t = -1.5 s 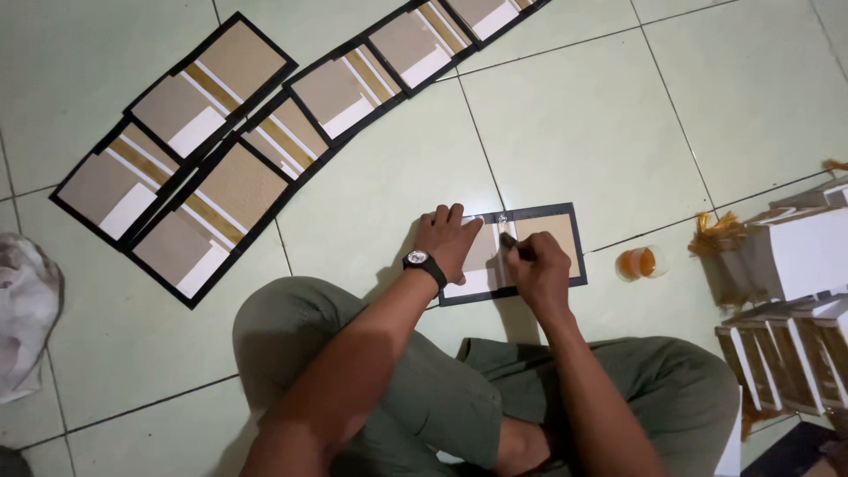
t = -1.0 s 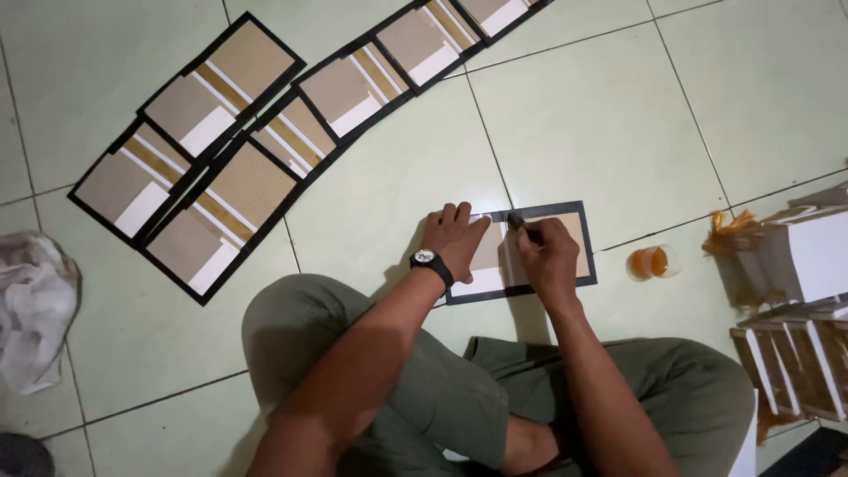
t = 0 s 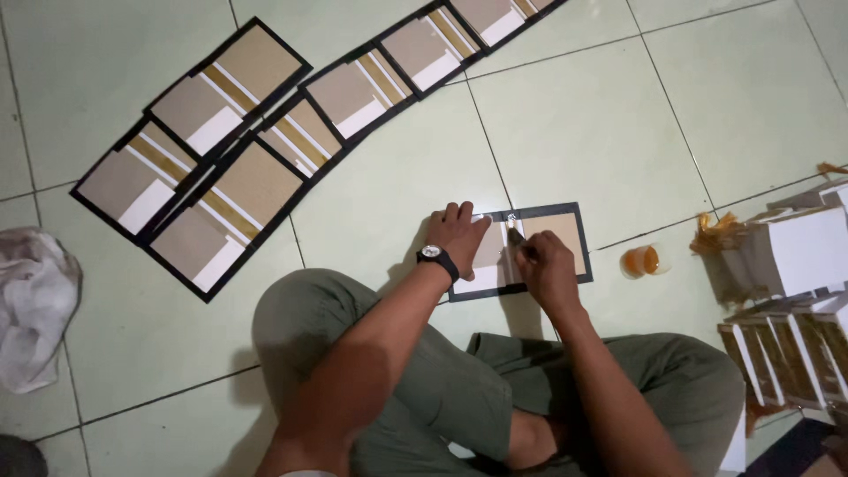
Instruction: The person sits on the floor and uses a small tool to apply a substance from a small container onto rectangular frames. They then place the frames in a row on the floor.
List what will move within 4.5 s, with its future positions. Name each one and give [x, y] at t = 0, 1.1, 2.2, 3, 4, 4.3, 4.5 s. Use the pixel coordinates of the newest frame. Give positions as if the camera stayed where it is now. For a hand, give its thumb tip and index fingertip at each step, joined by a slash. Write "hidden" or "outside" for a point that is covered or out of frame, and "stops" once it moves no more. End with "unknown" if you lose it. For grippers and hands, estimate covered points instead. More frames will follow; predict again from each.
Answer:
small black glue spreader: [519, 241] [527, 286] [671, 264] [680, 267] [717, 261] [696, 260] [694, 261]
right hand: [518, 256]/[525, 254] [524, 294]/[530, 292] [678, 269]/[687, 259] [707, 270]/[707, 265] [746, 269]/[751, 258] [718, 275]/[722, 260] [710, 277]/[718, 262]

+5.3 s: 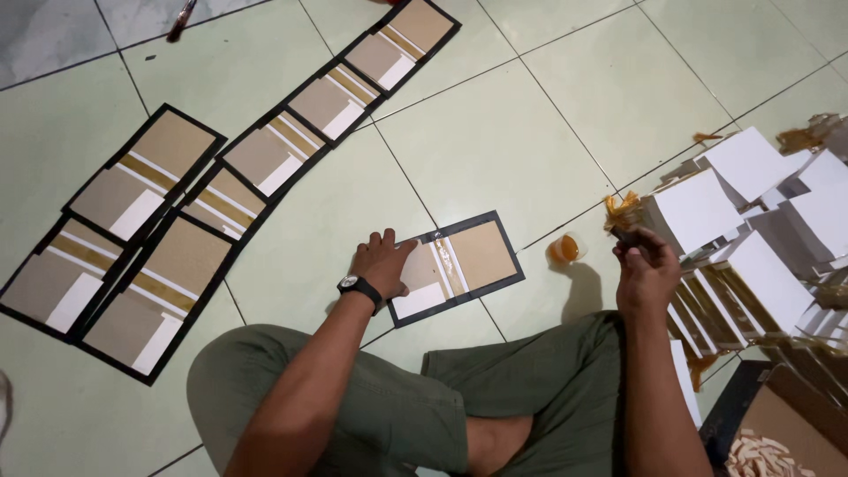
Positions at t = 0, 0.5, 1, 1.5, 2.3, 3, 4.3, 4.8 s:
small black glue spreader: [625, 238] [620, 232] [503, 238] [465, 266] [459, 274] [460, 286] [468, 300] [469, 302]
right hand: [628, 251]/[642, 230] [623, 245]/[632, 228] [517, 250]/[524, 234] [483, 272]/[482, 262] [476, 276]/[473, 267] [467, 298]/[463, 289] [468, 312]/[474, 304] [467, 314]/[474, 307]

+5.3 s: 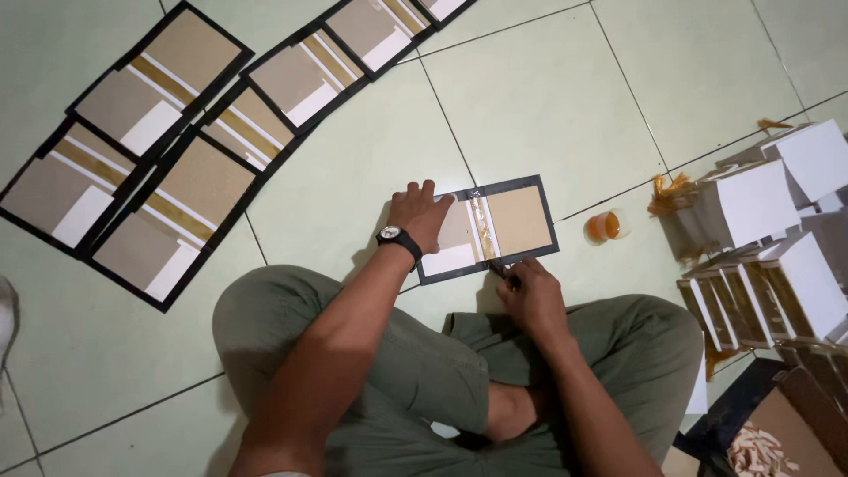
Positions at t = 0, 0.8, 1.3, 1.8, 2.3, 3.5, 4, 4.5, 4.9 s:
small black glue spreader: [504, 272] [496, 254] [498, 255] [492, 230] [485, 203] [484, 207] [488, 223] [487, 224] [491, 236]
left hand: [433, 249]/[450, 198] [433, 249]/[448, 199] [431, 248]/[448, 200] [427, 245]/[448, 200] [426, 229]/[446, 206] [428, 225]/[447, 206] [424, 233]/[449, 203] stops
right hand: [501, 286]/[509, 284] [498, 268]/[501, 261] [498, 272]/[500, 265] [498, 240]/[497, 234] [490, 211]/[489, 205] [487, 217]/[485, 211] [492, 235]/[489, 229] [491, 233]/[487, 226] [494, 251]/[489, 241]

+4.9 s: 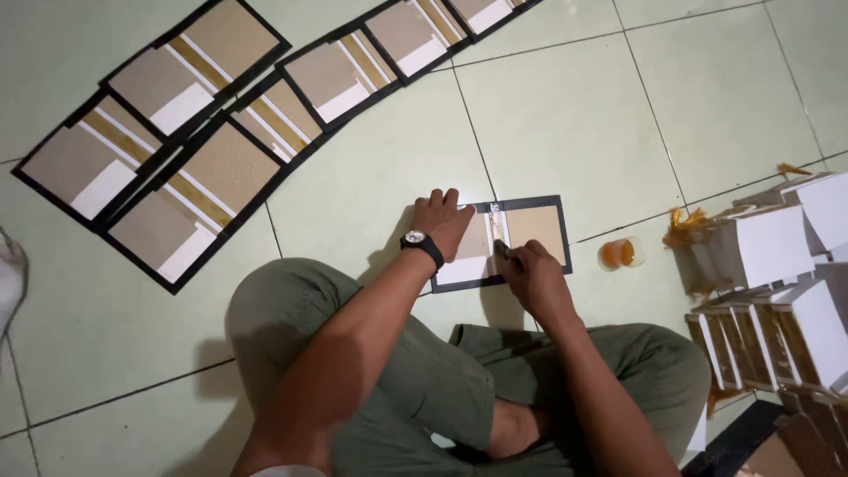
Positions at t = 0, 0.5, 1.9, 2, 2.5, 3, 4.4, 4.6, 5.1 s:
small black glue spreader: [507, 252] [508, 272] [514, 285] [514, 277] [508, 261] [503, 223] [513, 276] [514, 287] [514, 285]
left hand: [439, 249]/[468, 213] [440, 253]/[468, 212] [441, 253]/[467, 213] [442, 255]/[467, 213] [441, 247]/[467, 213] [446, 234]/[464, 220] [437, 242]/[462, 194] stops
right hand: [509, 267]/[505, 257] [513, 286]/[512, 278] [516, 299]/[519, 291] [516, 294]/[517, 287] [514, 272]/[513, 265] [508, 232]/[508, 227] [516, 296]/[516, 286] [519, 305]/[519, 296] [519, 303]/[519, 295]

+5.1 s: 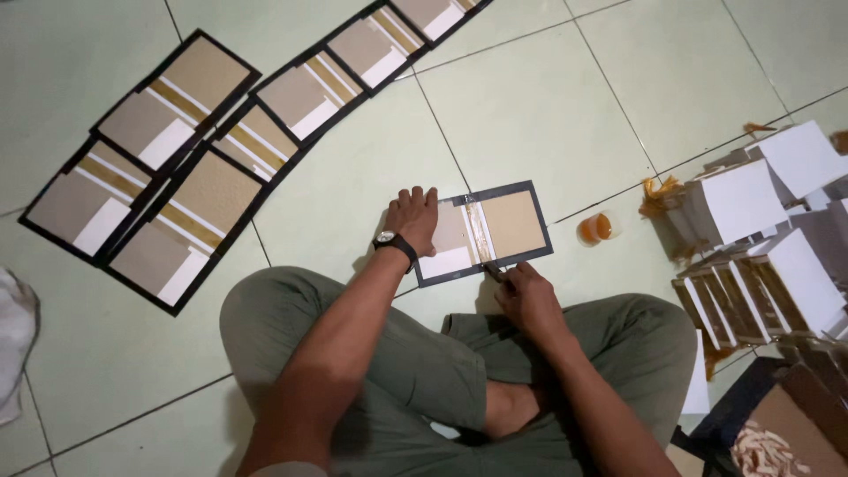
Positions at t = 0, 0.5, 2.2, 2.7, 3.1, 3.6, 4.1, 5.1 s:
small black glue spreader: [496, 273] [511, 255] [526, 255] [517, 247] [509, 241] [498, 232] [509, 227] [529, 227]
black-edged cardboard cover: [480, 233] [476, 235] outside [232, 5] [247, 29] stops
left hand: [429, 256]/[431, 193] [429, 246]/[423, 211] outside [170, 37]/[170, 38] [153, 44]/[146, 47] [377, 107]/[363, 134] [691, 432]/[689, 425] outside
right hand: [502, 289]/[502, 282] [526, 267]/[525, 257] [541, 266]/[539, 257] unknown

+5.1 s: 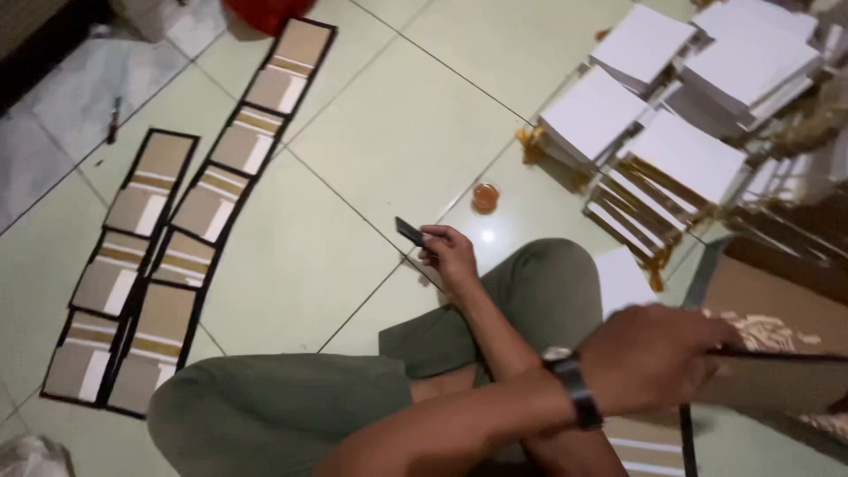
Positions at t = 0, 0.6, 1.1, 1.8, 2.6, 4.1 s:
small black glue spreader: [411, 233] [500, 166] [502, 185] [493, 191] [497, 184] [515, 167]
black-edged cardboard cover: [768, 382] [307, 231] [371, 244] stops
left hand: [719, 365]/[742, 346] [298, 158]/[279, 156] [380, 187]/[365, 155] [345, 297]/[305, 259] [340, 299]/[307, 268] [339, 297]/[308, 266]
right hand: [425, 238]/[422, 230] [512, 173]/[515, 163] [521, 187]/[516, 178] [495, 193]/[499, 182] [511, 178]/[514, 170] [521, 175]/[528, 162]

